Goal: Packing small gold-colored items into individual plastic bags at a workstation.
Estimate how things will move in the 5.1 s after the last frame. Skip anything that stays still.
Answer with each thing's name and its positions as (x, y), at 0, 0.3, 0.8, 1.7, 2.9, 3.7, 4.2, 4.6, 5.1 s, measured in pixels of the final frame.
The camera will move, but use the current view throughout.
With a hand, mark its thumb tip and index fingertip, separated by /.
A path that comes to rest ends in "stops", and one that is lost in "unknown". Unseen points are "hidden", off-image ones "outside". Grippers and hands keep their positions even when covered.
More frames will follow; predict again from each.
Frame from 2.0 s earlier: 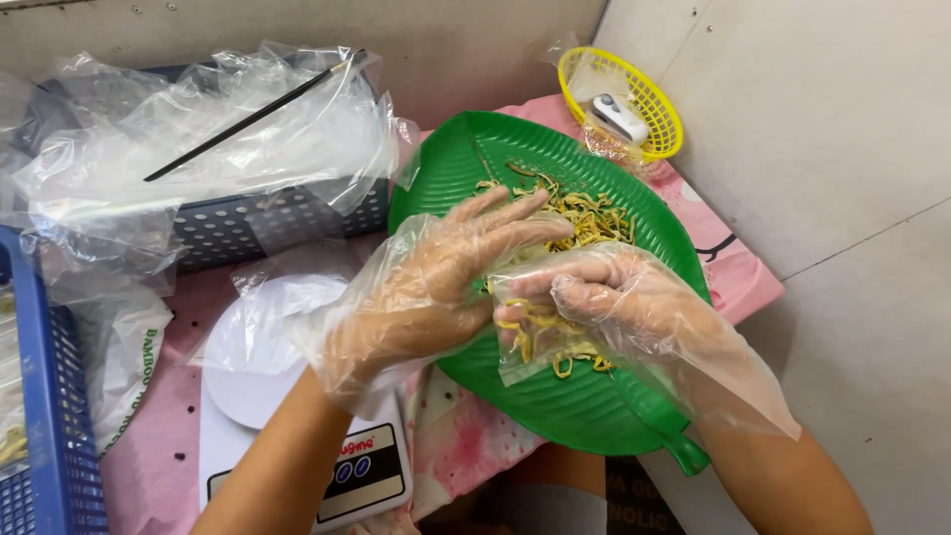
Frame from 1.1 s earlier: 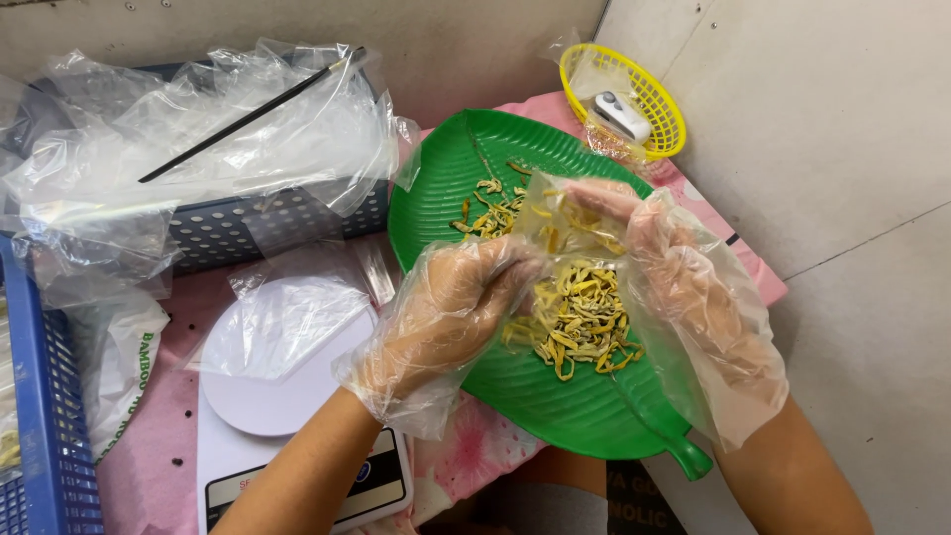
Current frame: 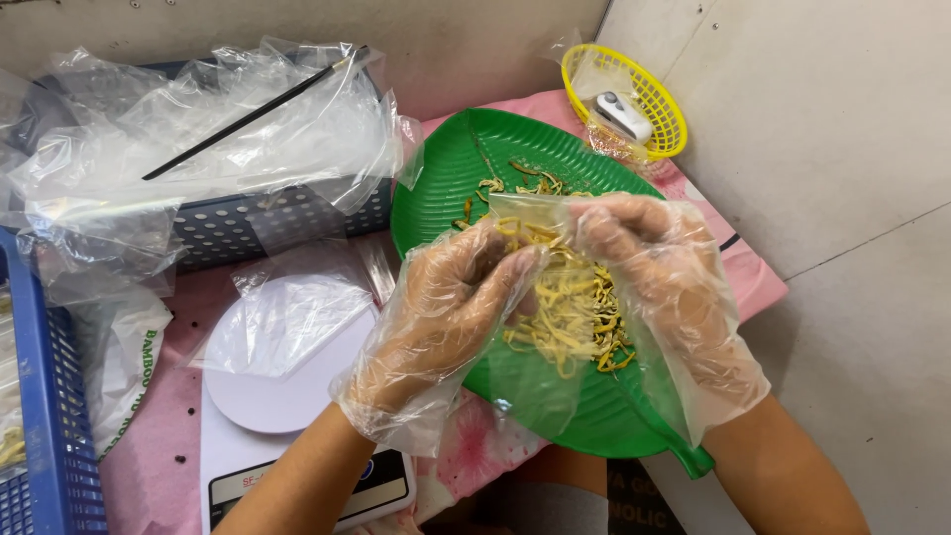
small zip bag filled with gold pieces: (544, 275) (555, 270) (547, 277) (547, 276) (536, 273) (529, 231) (531, 314) (524, 252) (545, 290)
left hand: (532, 259)/(515, 290) (532, 259)/(519, 279) (526, 244)/(523, 252) (506, 218)/(509, 239) (497, 222)/(504, 237) (481, 230)/(463, 230) (513, 271)/(554, 283) (533, 285)/(558, 264) (517, 249)/(534, 259)
right hand: (589, 221)/(579, 222) (624, 196)/(619, 224) (558, 260)/(565, 264) (589, 245)/(577, 245) (547, 274)/(552, 257) (565, 218)/(562, 204) (572, 338)/(554, 301) (585, 362)/(552, 333) (565, 355)/(579, 363)

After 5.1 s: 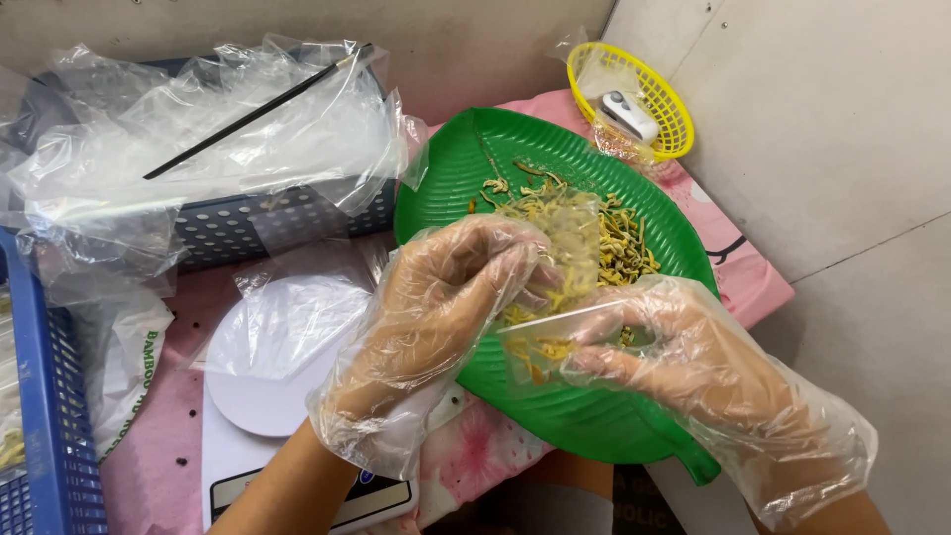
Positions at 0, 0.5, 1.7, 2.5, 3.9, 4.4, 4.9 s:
small zip bag filled with gold pieces: (553, 291) (557, 272) (547, 278) (544, 284) (549, 303) (540, 304) (535, 309)
left hand: (526, 250)/(542, 260) (557, 309)/(561, 233) (533, 258)/(481, 184) (526, 226)/(527, 235) (535, 267)/(551, 268) (525, 234)/(531, 233) (552, 229)/(531, 259)
right hand: (573, 357)/(587, 365) (579, 333)/(590, 350) (563, 277)/(564, 300) (566, 302)/(557, 306) (554, 321)/(555, 337) (545, 327)/(536, 339) (532, 338)/(526, 352)

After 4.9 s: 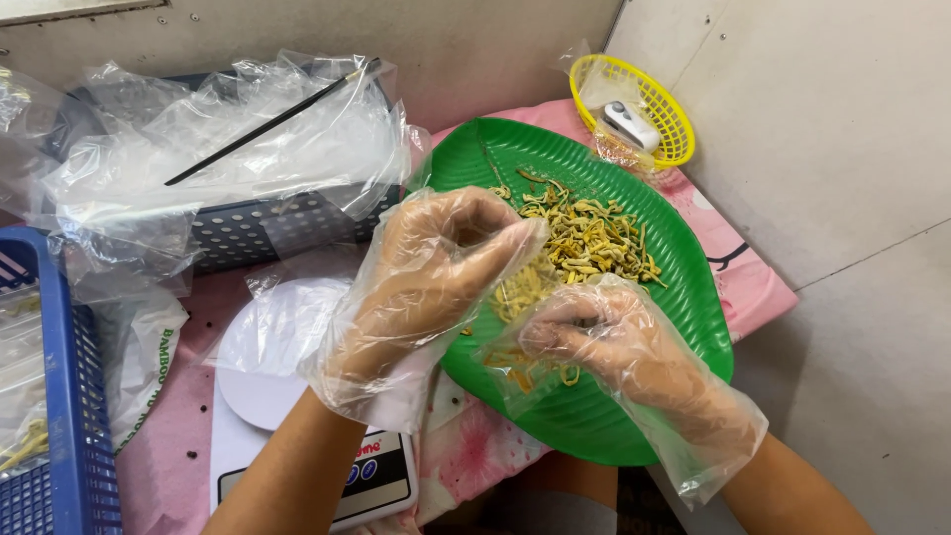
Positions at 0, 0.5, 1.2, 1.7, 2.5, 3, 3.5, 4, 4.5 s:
small zip bag filled with gold pieces: (526, 309) (527, 307) (547, 246) (544, 296) (542, 277) (537, 267) (541, 271) (528, 279) (543, 275)
left hand: (540, 231)/(521, 260) (518, 219)/(512, 239) (554, 325)/(545, 251) (513, 365)/(532, 249) (519, 301)/(507, 326) (505, 290)/(503, 293) (510, 295)/(505, 300) (514, 298)/(478, 324) (529, 307)/(503, 312)
right hand: (524, 338)/(520, 352) (526, 333)/(522, 342) (549, 298)/(542, 309) (575, 306)/(557, 314) (567, 263)/(577, 293) (586, 255)/(577, 261) (555, 293)/(544, 294) (577, 281)/(573, 247) (571, 309)/(598, 170)

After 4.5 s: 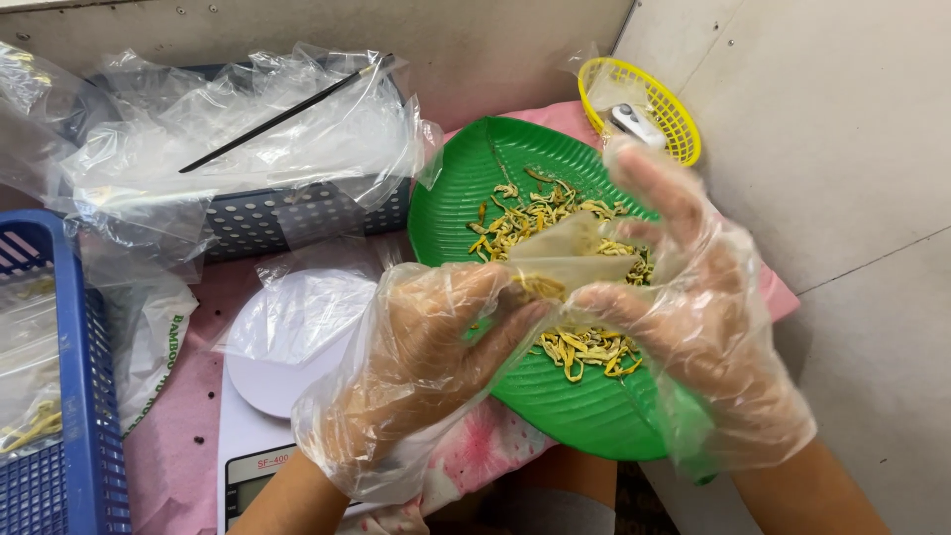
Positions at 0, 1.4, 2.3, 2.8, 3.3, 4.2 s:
small zip bag filled with gold pieces: (556, 270) (548, 298) (530, 296) (479, 315) (221, 495) outside
left hand: (541, 301)/(515, 306) (517, 282)/(518, 265) (507, 258)/(495, 264) (482, 327)/(466, 316) (187, 518)/outside outside
right hand: (582, 304)/(611, 168) (559, 287)/(581, 275) (564, 305)/(577, 306) (522, 308)/(514, 301) (249, 482)/(258, 439) outside

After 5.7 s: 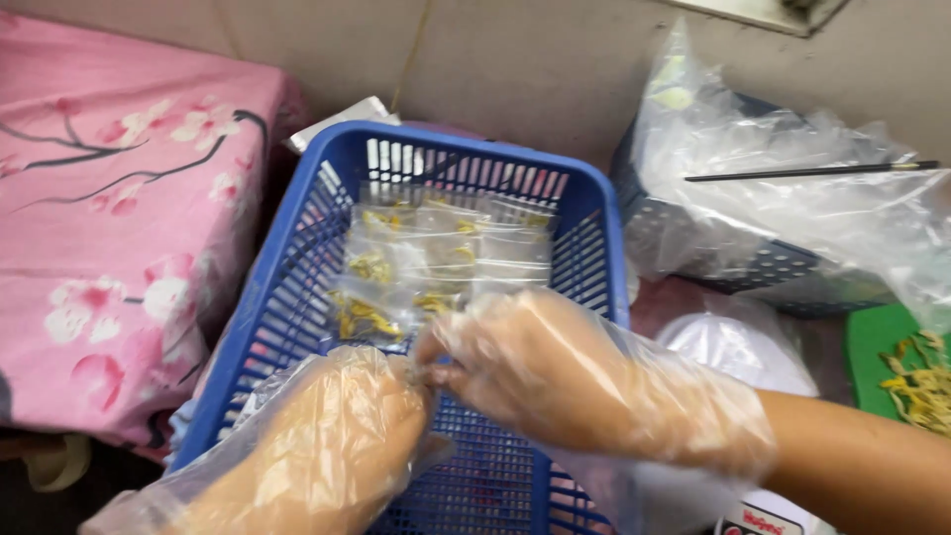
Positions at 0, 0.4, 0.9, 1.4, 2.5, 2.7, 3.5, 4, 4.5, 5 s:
empty clear zip bag: hidden hidden hidden (876, 250) outside outside outside outside outside outside
left hand: (434, 473)/(397, 375) (735, 355)/(649, 307) (755, 279)/(764, 235) (813, 277)/(836, 233) outside outside outside outside outside outside
right hand: (430, 372)/(434, 355) (812, 257)/(808, 230) (854, 279)/(830, 221) (908, 238)/(914, 234) outside outside outside outside outside outside

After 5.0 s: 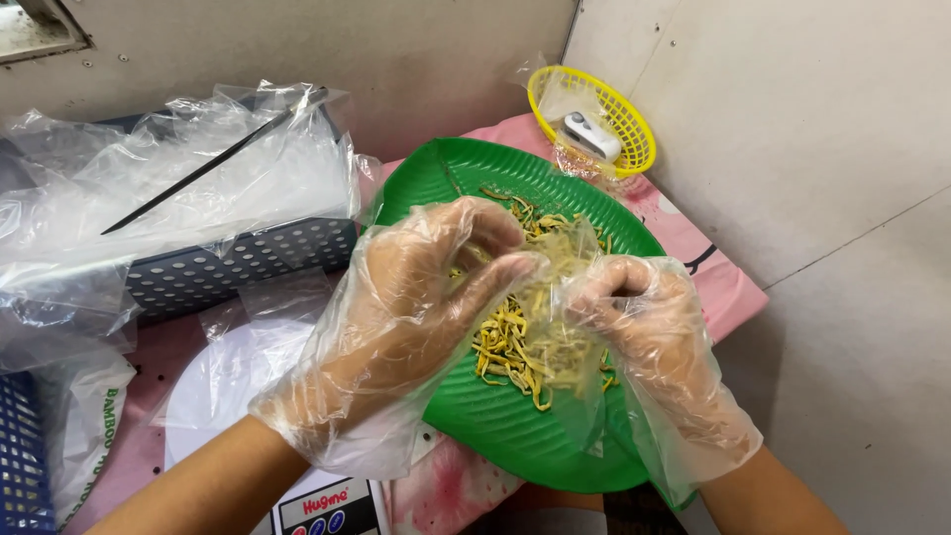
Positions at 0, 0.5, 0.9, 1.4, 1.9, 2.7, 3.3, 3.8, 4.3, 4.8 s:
empty clear zip bag: (565, 334) (557, 345) (560, 362) (536, 368) (492, 373) (487, 369) (512, 374) (469, 371) (541, 376) (529, 386)
left hand: (528, 259)/(512, 255) (512, 256)/(513, 265) (515, 266)/(514, 262) (494, 257)/(499, 267) (475, 246)/(472, 280) (496, 238)/(469, 279) (507, 268)/(509, 286) (496, 251)/(493, 282) (498, 245)/(496, 280) (519, 254)/(517, 276)
right hand: (567, 293)/(586, 320) (546, 311)/(565, 327) (545, 289)/(520, 235) (542, 277)/(533, 261) (526, 293)/(538, 290) (520, 285)/(539, 296) (532, 261)/(543, 299) (523, 295)/(544, 307) (590, 277)/(583, 297) (547, 272)/(569, 301)

